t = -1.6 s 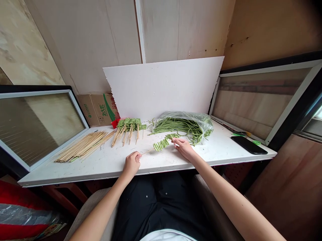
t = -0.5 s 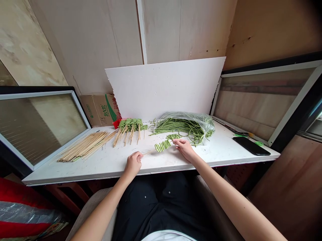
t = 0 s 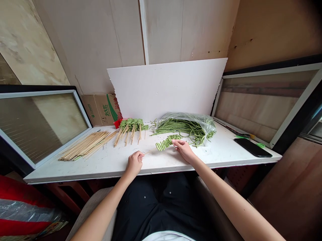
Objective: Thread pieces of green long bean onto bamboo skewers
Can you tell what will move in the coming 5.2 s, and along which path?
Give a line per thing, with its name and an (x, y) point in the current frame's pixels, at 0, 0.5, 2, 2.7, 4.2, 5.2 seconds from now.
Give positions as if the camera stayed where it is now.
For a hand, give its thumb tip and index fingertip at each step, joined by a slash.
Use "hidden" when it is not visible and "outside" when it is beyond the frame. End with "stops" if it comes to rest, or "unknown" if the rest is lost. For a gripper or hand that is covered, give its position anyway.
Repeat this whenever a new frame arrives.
right hand: (173, 141)/(171, 143) (163, 143)/(165, 145) (176, 139)/(174, 141) (176, 140)/(174, 142) (174, 142)/(173, 144) (170, 143)/(170, 143)

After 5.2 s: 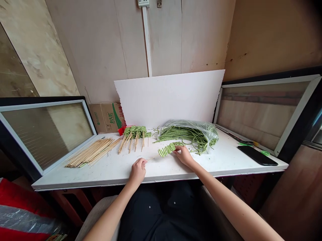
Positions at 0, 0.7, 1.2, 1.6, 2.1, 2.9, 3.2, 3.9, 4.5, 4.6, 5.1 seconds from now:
right hand: (173, 151)/(173, 151) (180, 147)/(179, 150) stops

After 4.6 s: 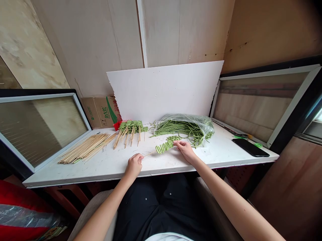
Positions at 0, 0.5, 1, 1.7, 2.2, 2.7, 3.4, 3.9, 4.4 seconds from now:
bamboo skewer with green bean pieces: (163, 147) (163, 147) (166, 145) (153, 135) (145, 128) stops
left hand: (139, 159)/(143, 160) (141, 158)/(144, 160) (138, 156)/(141, 158) (139, 152)/(140, 155) (143, 140)/(142, 141) (146, 137)/(143, 136) (146, 140)/(145, 138) (145, 138)/(143, 138) (136, 152)/(136, 158)
right hand: (174, 141)/(173, 144) (174, 142)/(173, 145) (177, 140)/(176, 141) (179, 139)/(178, 137) (177, 141)/(175, 140) (176, 141)/(173, 141) (175, 142)/(173, 142) (175, 142)/(172, 143) (169, 143)/(168, 145)

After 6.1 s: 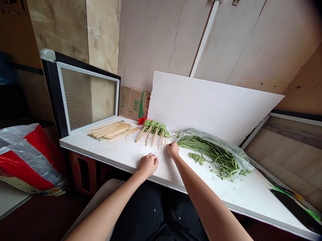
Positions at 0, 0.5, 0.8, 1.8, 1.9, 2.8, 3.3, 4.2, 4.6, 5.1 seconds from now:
whole green long bean: hidden hidden hidden hidden hidden (226, 139) (238, 97) (181, 117) (190, 128) (163, 159)
left hand: (157, 159)/(156, 163) (156, 159)/(155, 165) (156, 159)/(154, 165) (157, 160)/(154, 166) (157, 159)/(155, 165) (157, 160)/(155, 166) (157, 160)/(155, 166) (164, 147)/(160, 131) (151, 144)/(159, 142) (164, 150)/(165, 145)

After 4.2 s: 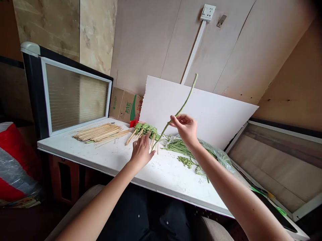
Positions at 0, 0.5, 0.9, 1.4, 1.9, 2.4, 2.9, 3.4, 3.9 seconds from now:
whole green long bean: (171, 120) (179, 131) (153, 161) (151, 157) stops
left hand: (154, 149)/(151, 134) (141, 147)/(150, 145) (154, 153)/(156, 148) (166, 157)/(166, 163) (167, 158)/(165, 165) (166, 158)/(163, 165) stops
right hand: (172, 116)/(174, 119) (199, 121)/(198, 125) (165, 158)/(164, 161) (178, 169)/(180, 166) (195, 172)/(201, 173) unknown

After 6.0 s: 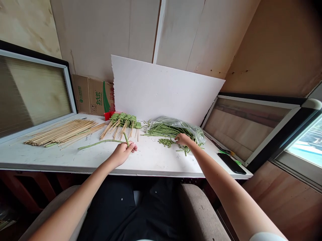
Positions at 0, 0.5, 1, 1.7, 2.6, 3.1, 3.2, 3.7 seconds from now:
whole green long bean: (121, 143) (121, 142) (120, 142) (120, 142) (115, 143) (118, 149) (119, 150) (120, 152)
left hand: (136, 143)/(136, 150) (136, 143)/(136, 150) (136, 144)/(136, 151) (135, 144)/(135, 151) (135, 137)/(137, 142) (142, 146)/(143, 151) (143, 148)/(144, 152) (147, 149)/(146, 153)

